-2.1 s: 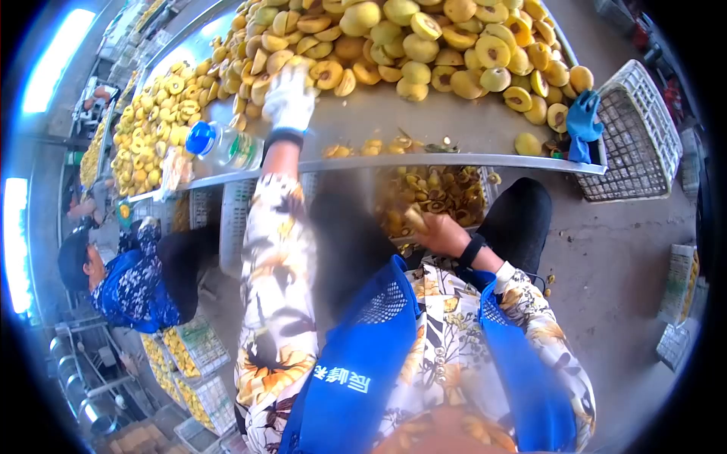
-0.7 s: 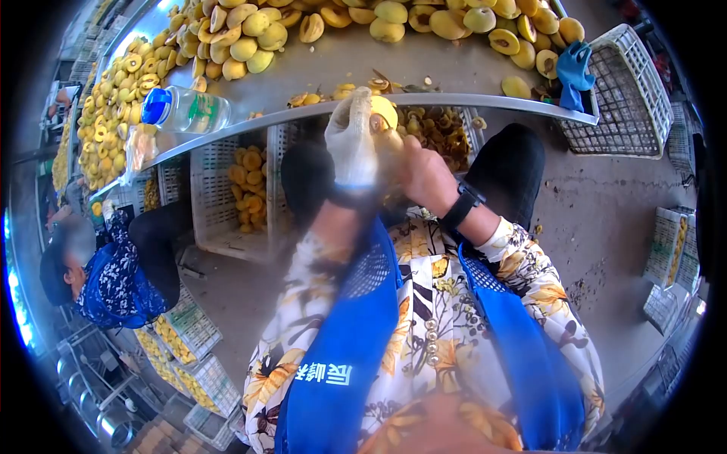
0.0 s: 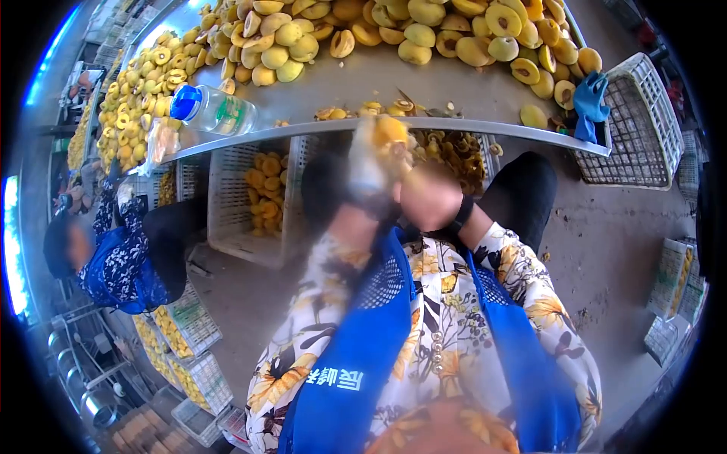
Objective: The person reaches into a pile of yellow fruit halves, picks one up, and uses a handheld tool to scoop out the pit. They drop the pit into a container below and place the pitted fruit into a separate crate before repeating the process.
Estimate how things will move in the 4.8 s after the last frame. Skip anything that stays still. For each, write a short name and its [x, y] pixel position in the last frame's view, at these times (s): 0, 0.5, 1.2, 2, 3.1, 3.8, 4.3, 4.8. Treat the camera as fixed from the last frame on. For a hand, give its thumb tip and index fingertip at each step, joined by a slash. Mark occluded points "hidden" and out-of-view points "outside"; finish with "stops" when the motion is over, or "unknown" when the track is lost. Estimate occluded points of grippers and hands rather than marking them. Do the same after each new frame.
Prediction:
wooden-handled pitting tool: [402, 166] [412, 176] [447, 125] [415, 163] [404, 177] [424, 177] [479, 158] [425, 148]
yellow peach half: hidden hidden [418, 134] [398, 153] [409, 152] hidden hidden hidden
yellow peach half: [415, 52] [415, 52] [415, 52] [415, 52] [415, 52] [415, 52] [431, 63] [407, 132]
left hand: [366, 112]/[389, 119] [305, 65]/[286, 52] [415, 152]/[418, 128] [378, 138]/[385, 131] [397, 125]/[407, 131] [327, 87]/[304, 74] [436, 37]/[425, 32] [383, 110]/[398, 108]
right hand: [401, 202]/[399, 201] [412, 204]/[416, 198] [434, 141]/[425, 138] [416, 188]/[426, 178] [395, 201]/[394, 201] [421, 196]/[423, 184] [467, 171]/[475, 158] [427, 178]/[434, 156]

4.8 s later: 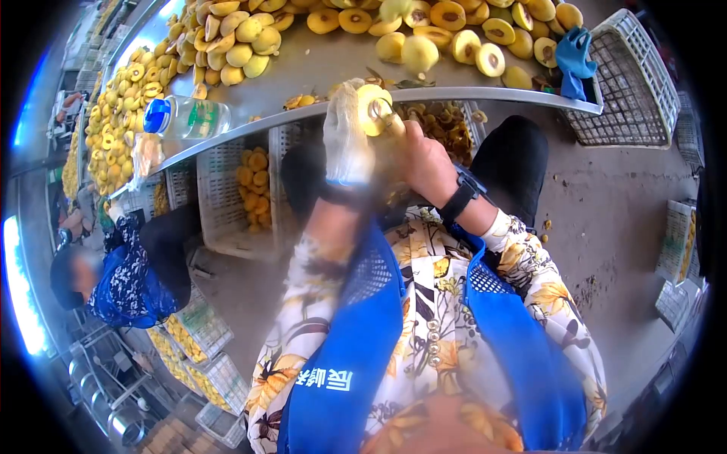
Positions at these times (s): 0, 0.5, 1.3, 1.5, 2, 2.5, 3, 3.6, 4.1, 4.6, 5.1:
wooden-handled pitting tool: [393, 123] [420, 110] [394, 134] [393, 134] [387, 143] [383, 152] [381, 156] [373, 157] [373, 160] [403, 158] [410, 164]
yellow peach half: [374, 109] [391, 127] [378, 115] [381, 115] [375, 122] [381, 124] [388, 132] [374, 125] [371, 126] [252, 170] hidden
left hand: [339, 90]/[357, 85] [351, 92]/[391, 94] [347, 105]/[368, 96] [347, 106]/[370, 96] [345, 94]/[378, 98] [358, 99]/[376, 102] [377, 96]/[397, 111] [349, 99]/[370, 107] [341, 99]/[369, 112] [236, 161]/[240, 158] [392, 146]/[393, 147]
right hand: [398, 154]/[403, 130] [399, 126]/[405, 107] [391, 159]/[405, 154] [389, 158]/[404, 153] [389, 170]/[400, 159] [379, 174]/[382, 176] [373, 190]/[373, 190] [377, 189]/[372, 183] [376, 193]/[372, 185] [400, 185]/[402, 183] [405, 196]/[401, 196]

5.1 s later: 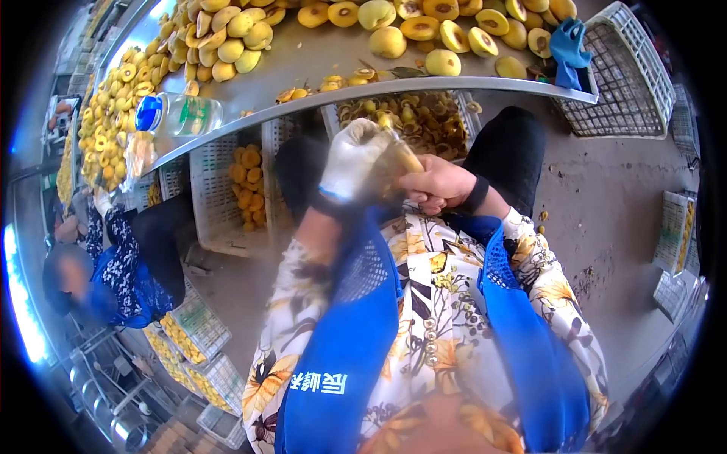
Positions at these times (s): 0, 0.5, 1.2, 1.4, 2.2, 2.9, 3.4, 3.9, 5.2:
wooden-handled pitting tool: [404, 153] [444, 119] [462, 114] [410, 112] [394, 124] [387, 138] [384, 137] [384, 142] [375, 151]
yellow peach half: [387, 42] [387, 42] [389, 42] [363, 77] [363, 112] [384, 115] [376, 119] [377, 119] [373, 125]
left hand: [386, 136]/[388, 137] [404, 101]/[404, 92] [381, 24]/[395, 34] [329, 61]/[367, 67] [320, 97]/[360, 89] [373, 104]/[374, 95] [357, 101]/[367, 98] [377, 116]/[368, 100] [356, 95]/[370, 105]
right hand: [400, 186]/[396, 187] [427, 136]/[432, 133] [443, 132]/[452, 129] [407, 136]/[419, 127] [389, 145]/[400, 134] [385, 168]/[389, 158] [383, 164]/[388, 154] [385, 164]/[386, 166] [376, 181]/[375, 182]

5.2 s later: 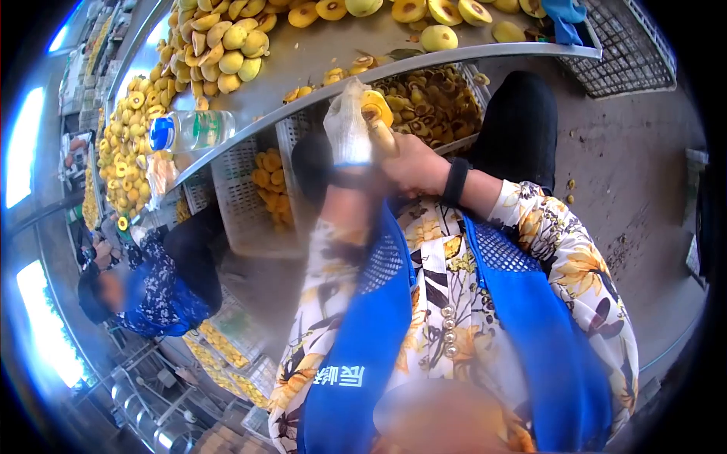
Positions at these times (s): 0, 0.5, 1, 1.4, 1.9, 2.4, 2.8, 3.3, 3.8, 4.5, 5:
wooden-handled pitting tool: [382, 135] [374, 139] [368, 147] [371, 140] [407, 132] [404, 114] [425, 104] [476, 68] [377, 76] [378, 114] [378, 116]
yellow peach half: [376, 110] [369, 111] [361, 118] [338, 116] [304, 156] [276, 172] hidden hidden hidden hidden hidden
yellow peach half: [409, 9] [409, 9] [409, 9] [409, 9] [409, 9] [409, 9] [409, 9] [415, 13] [353, 89] [366, 91] [368, 89]
left hand: [352, 83]/[369, 91] [343, 86]/[365, 89] [336, 88]/[359, 94] [302, 100]/[337, 96] [267, 145]/[299, 133] [249, 168]/[271, 156] [351, 42]/[336, 37] [428, 16]/[404, 8] [312, 77]/[346, 67] [331, 72]/[348, 71] [340, 66]/[352, 67]
right hand: [387, 164]/[386, 166] [377, 175]/[372, 170] [372, 182]/[367, 175] [372, 157]/[369, 148] [405, 147]/[415, 142] [397, 130]/[400, 123] [415, 119]/[419, 109] [457, 77]/[459, 73] [367, 91]/[380, 79] [379, 134]/[391, 130] [375, 135]/[389, 135]

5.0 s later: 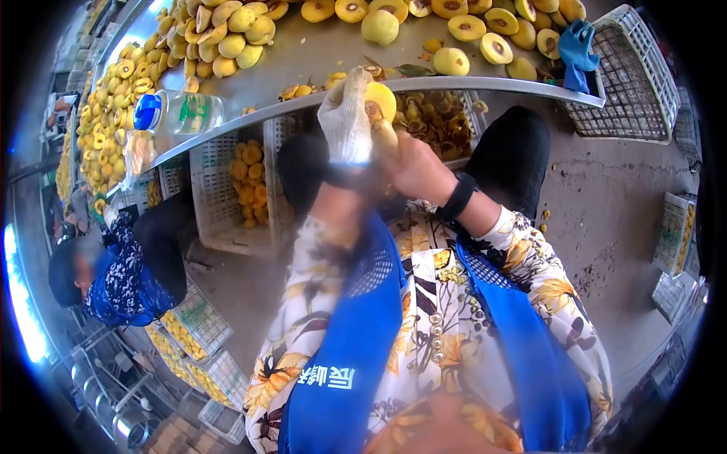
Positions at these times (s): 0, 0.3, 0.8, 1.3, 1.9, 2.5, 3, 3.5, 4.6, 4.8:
wooden-handled pitting tool: [384, 133] [383, 143] [371, 140] [430, 139] [396, 113] [397, 122] [398, 134] [398, 144] [409, 152] [434, 148]
yellow peach half: [378, 103] [379, 112] [249, 144] hidden hidden hidden hidden hidden hidden hidden
greenish-yellow peach half: [379, 27] [379, 27] [379, 27] [383, 22] [377, 90] [386, 97] [397, 105] [402, 114] hidden hidden
left hand: [359, 76]/[368, 79] [365, 83]/[376, 89] [231, 126]/[252, 122] [404, 30]/[381, 12] [338, 73]/[374, 76] [350, 78]/[380, 77] [373, 75]/[392, 83] [380, 82]/[394, 89] [382, 24]/outside [405, 23]/outside
right hand: [379, 152]/[391, 153] [378, 170]/[387, 178] [370, 168]/[369, 174] [422, 154]/[432, 136] [394, 136]/[409, 132] [392, 145]/[406, 144] [393, 152]/[401, 150] [391, 170]/[396, 176] [405, 172]/[416, 169] [429, 166]/[439, 159]

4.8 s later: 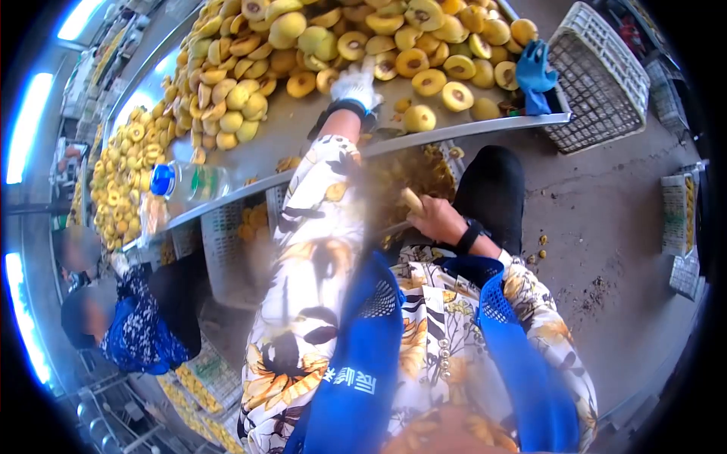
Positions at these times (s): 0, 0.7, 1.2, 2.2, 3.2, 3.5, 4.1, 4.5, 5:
wooden-handled pitting tool: [412, 201] [399, 149] [379, 183] [370, 203] [381, 212] [390, 208] [409, 138] [392, 170] [384, 187]
yellow peach half: [359, 78] [363, 160] [355, 176] [360, 177] hidden hidden hidden hidden hidden
yellow peach half: [328, 81] [328, 81] [328, 81] [328, 81] [328, 81] [327, 82] [378, 142] [351, 169] [371, 167]
left hand: [375, 90]/[365, 61] [337, 157]/[359, 143] [331, 163]/[348, 155] [332, 168]/[345, 159] [233, 202]/[224, 203] [329, 82]/[310, 78] [380, 146]/[365, 132] [324, 154]/[350, 151] [347, 160]/[364, 151]
right hand: [409, 217]/[419, 209] [382, 164]/[377, 151] [378, 207]/[390, 190] [366, 219]/[371, 223] [382, 230]/[388, 227] [391, 226]/[396, 220] [392, 156]/[396, 128] [383, 187]/[398, 176] [386, 213]/[394, 205]

